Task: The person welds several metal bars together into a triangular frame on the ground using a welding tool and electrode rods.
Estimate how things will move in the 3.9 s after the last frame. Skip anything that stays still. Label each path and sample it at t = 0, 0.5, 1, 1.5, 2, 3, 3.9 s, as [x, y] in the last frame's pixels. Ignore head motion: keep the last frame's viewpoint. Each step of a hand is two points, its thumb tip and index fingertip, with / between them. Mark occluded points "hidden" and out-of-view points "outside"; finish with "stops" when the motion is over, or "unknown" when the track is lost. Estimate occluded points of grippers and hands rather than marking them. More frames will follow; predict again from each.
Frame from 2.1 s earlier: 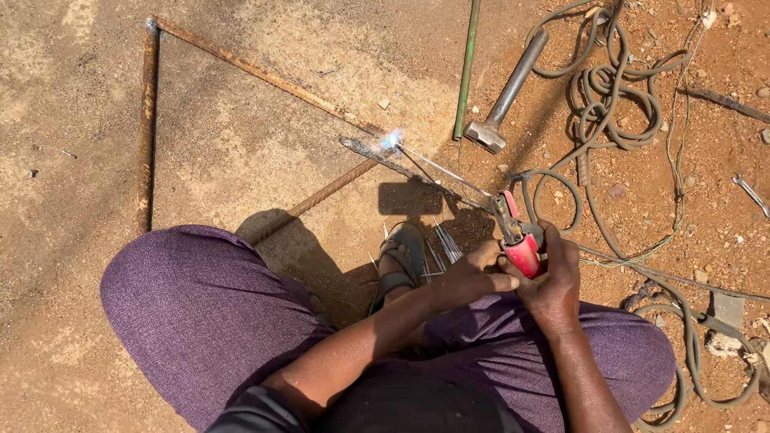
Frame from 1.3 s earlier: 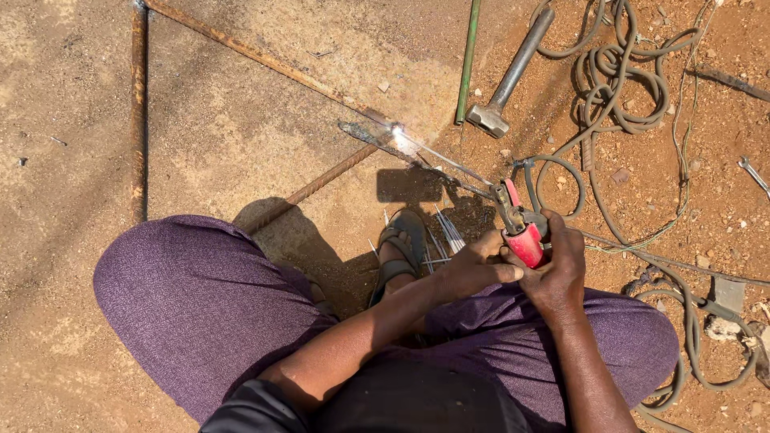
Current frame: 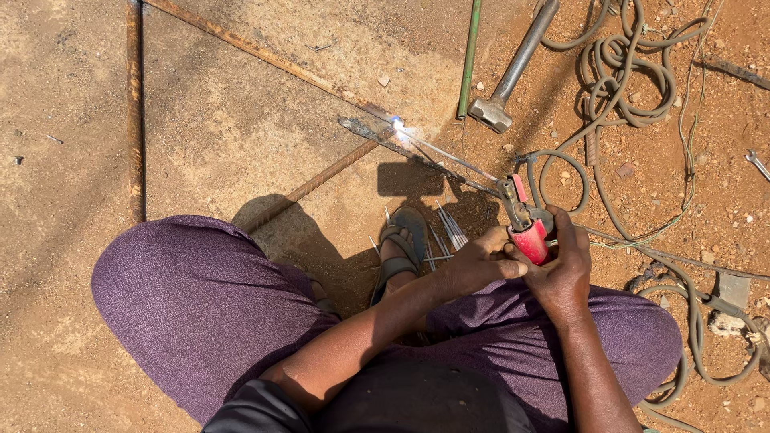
red welding electrode holder with rod: [523, 224] [523, 221] [519, 214] [516, 215] [517, 213] [512, 213] [512, 205]
left hand: [520, 269]/[522, 245] [519, 264]/[524, 240] [514, 256]/[520, 230] [514, 256]/[520, 229] [515, 255]/[519, 227] [512, 253]/[517, 231] [511, 248]/[519, 223]
right hand: [507, 248]/[552, 207] [508, 245]/[551, 206] [503, 237]/[546, 199] [503, 236]/[544, 200] [503, 236]/[544, 199] [499, 238]/[538, 199] [496, 231]/[540, 192]

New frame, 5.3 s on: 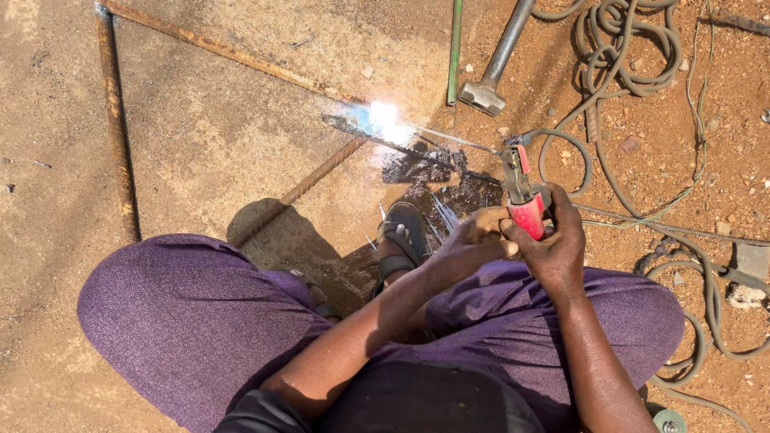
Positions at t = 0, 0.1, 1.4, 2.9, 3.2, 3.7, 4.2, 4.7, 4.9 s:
red welding electrode holder with rod: [522, 196] [521, 197] [519, 190] [513, 175] stops
left hand: [516, 249]/[526, 219] [513, 249]/[522, 218] [513, 241]/[525, 217] [509, 227]/[520, 200] [509, 225]/[520, 201] [508, 225]/[517, 202] stops
right hand: [504, 223]/[542, 184] [503, 223]/[542, 184] [501, 218]/[542, 177] [494, 205]/[535, 163] stops

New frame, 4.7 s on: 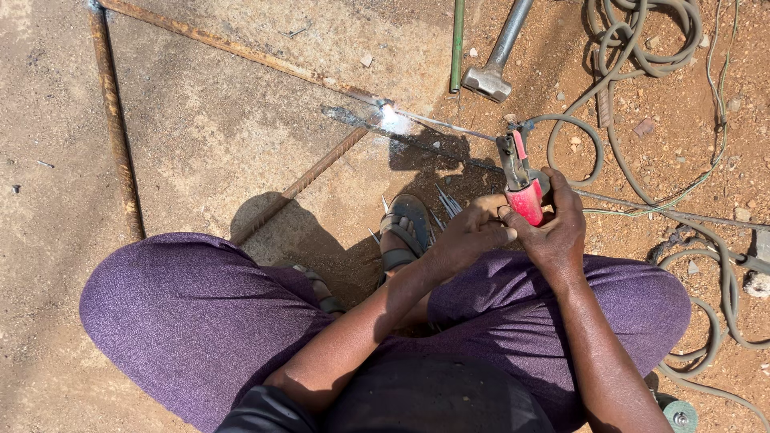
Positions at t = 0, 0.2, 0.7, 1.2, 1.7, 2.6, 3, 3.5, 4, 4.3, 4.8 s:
red welding electrode holder with rod: [520, 180] [518, 179] [523, 175] [516, 174] [520, 173] [515, 168] [516, 163] [514, 163] [510, 160] stops
left hand: [514, 233]/[518, 207] [513, 233]/[522, 207] [511, 228]/[521, 201] [508, 227]/[512, 194] [513, 225]/[519, 196] [511, 221]/[518, 196] [512, 216]/[520, 192] [508, 213]/[516, 188] [507, 205]/[513, 184] [504, 204]/[504, 181] [501, 202]/[502, 181]
right hand: [503, 212]/[548, 169] [499, 211]/[545, 167] [505, 208]/[546, 166] [499, 208]/[538, 164] [504, 205]/[545, 162] [500, 199]/[542, 155] [498, 193]/[536, 152] [498, 195]/[538, 152] [496, 189]/[538, 144] stops

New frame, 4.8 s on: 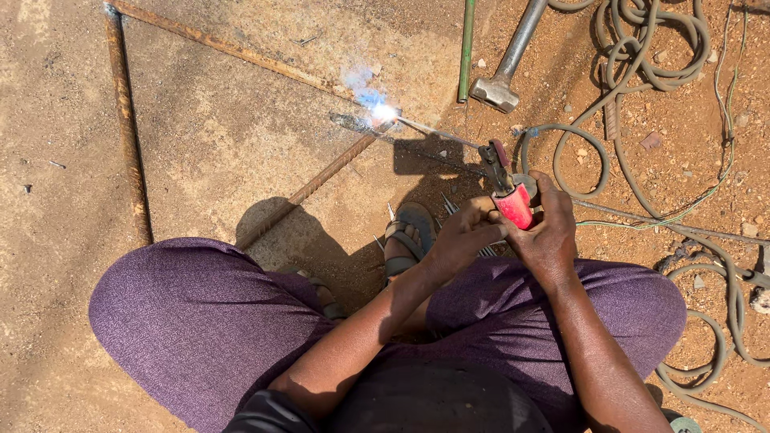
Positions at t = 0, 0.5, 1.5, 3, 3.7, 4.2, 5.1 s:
left hand: [503, 231]/[504, 208] [500, 228]/[500, 207] [504, 225]/[507, 204] [504, 220]/[506, 201] [501, 222]/[498, 204] [504, 220]/[502, 205] [498, 216]/[497, 206]

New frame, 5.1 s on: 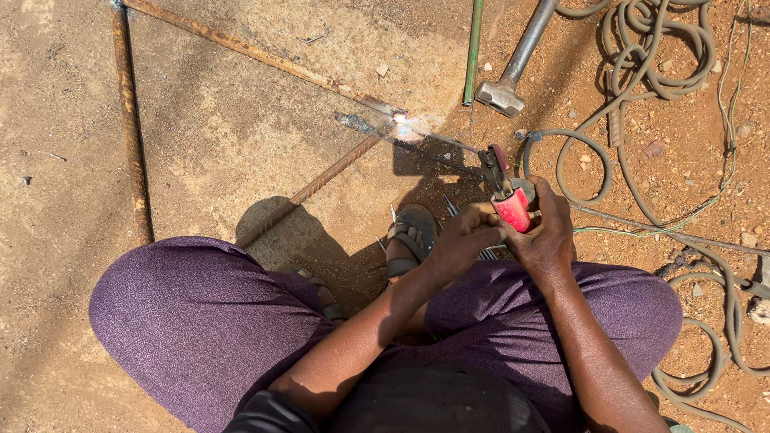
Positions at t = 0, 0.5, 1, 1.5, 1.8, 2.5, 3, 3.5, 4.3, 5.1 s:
red welding electrode holder with rod: [505, 192] [512, 188] [505, 186] [506, 184] [526, 177] [323, 170] [213, 310] [151, 327] [143, 310] [145, 308]
left hand: [501, 231]/[501, 220] [508, 233]/[511, 217] [502, 230]/[500, 219] [504, 228]/[503, 217] [519, 225]/[520, 214] [342, 235]/[346, 206] [253, 363]/[269, 279] [195, 337]/[187, 303] [174, 313]/[168, 287] [174, 306]/[167, 293]
right hand: [493, 220]/[532, 178] [499, 214]/[540, 174] [491, 213]/[531, 172] [492, 213]/[534, 171] [514, 207]/[549, 160] [343, 201]/[324, 138] [257, 316]/[205, 285] [190, 339]/[99, 319] [171, 313]/[93, 296] [183, 305]/[112, 284]

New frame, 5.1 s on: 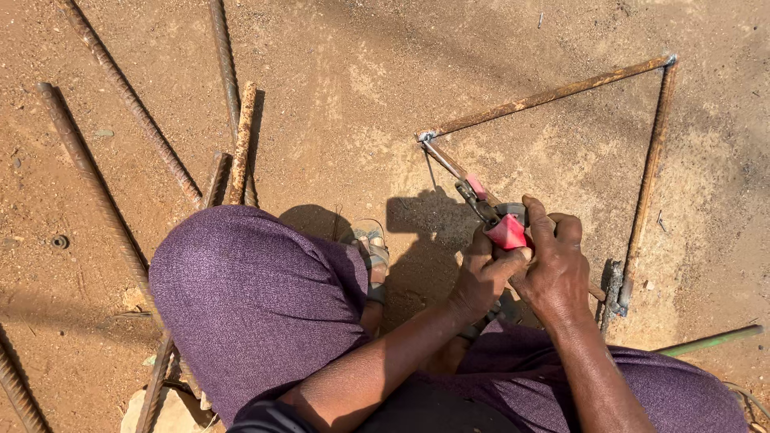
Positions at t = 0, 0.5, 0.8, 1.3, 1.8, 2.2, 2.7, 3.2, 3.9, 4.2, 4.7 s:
red welding electrode holder with rod: [496, 218] [501, 218] [503, 219] [497, 224] [468, 236] [502, 215] [492, 217] stops
left hand: [524, 256]/[514, 235] [524, 255]/[513, 225] [524, 256]/[514, 236] [521, 263]/[514, 240] [505, 264]/[496, 257] [514, 253]/[511, 239] [502, 256]/[496, 244] [500, 251]/[494, 240] [501, 248]/[495, 237] [493, 231]/[492, 212] [500, 234]/[501, 219]
right hand: [508, 250]/[531, 202] [511, 247]/[537, 199] [511, 246]/[536, 197] [502, 253]/[532, 205] [505, 269]/[500, 217] [500, 245]/[535, 197] [489, 244]/[525, 198] [488, 240]/[522, 192] [491, 243]/[521, 194] [488, 243]/[519, 191] [496, 246]/[522, 191]

